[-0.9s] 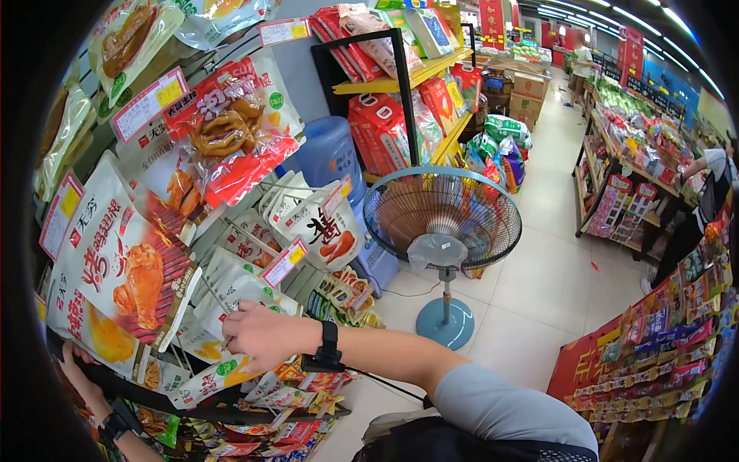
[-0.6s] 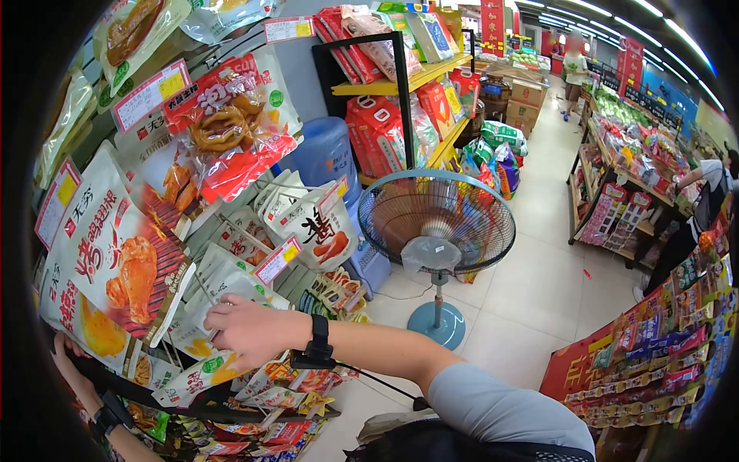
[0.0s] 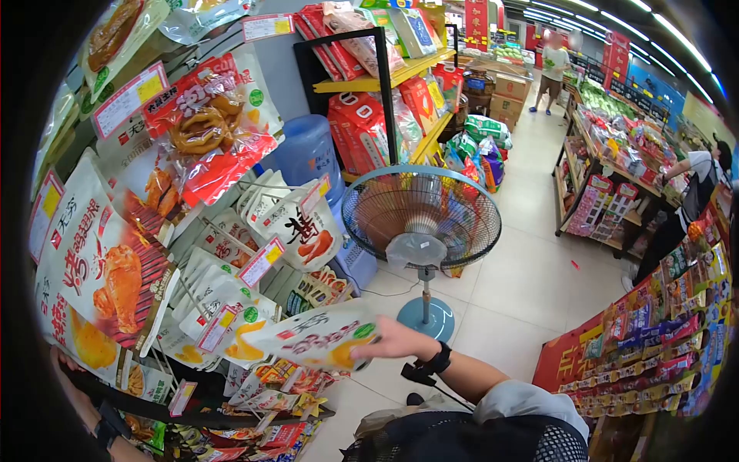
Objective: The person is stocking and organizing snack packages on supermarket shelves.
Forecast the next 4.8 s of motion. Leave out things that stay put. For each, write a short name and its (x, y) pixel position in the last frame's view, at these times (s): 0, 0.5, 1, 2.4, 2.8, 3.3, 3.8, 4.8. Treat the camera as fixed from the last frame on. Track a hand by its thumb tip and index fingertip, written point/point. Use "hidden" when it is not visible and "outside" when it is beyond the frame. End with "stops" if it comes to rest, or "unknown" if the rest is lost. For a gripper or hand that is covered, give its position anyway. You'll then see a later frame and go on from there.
white salt-baked chicken wing pouch: (316, 337) (382, 286) (397, 280) (399, 284) (399, 287) (397, 288) (392, 289) (384, 289)
right hand: (356, 357)/(343, 338) (399, 313)/(393, 295) (404, 309)/(400, 297) (401, 310)/(398, 300) (400, 312)/(397, 302) (398, 311)/(393, 301) (396, 314)/(389, 306) (388, 317)/(383, 307)

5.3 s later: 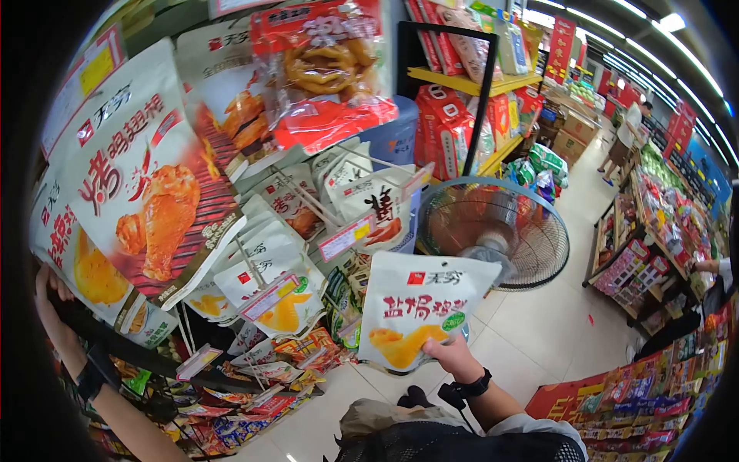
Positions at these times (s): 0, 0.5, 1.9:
white salt-baked chicken wing pouch: (423, 311) (399, 230) (238, 331)
right hand: (424, 345)/(420, 316) (396, 294)/(389, 252) (260, 347)/(247, 292)

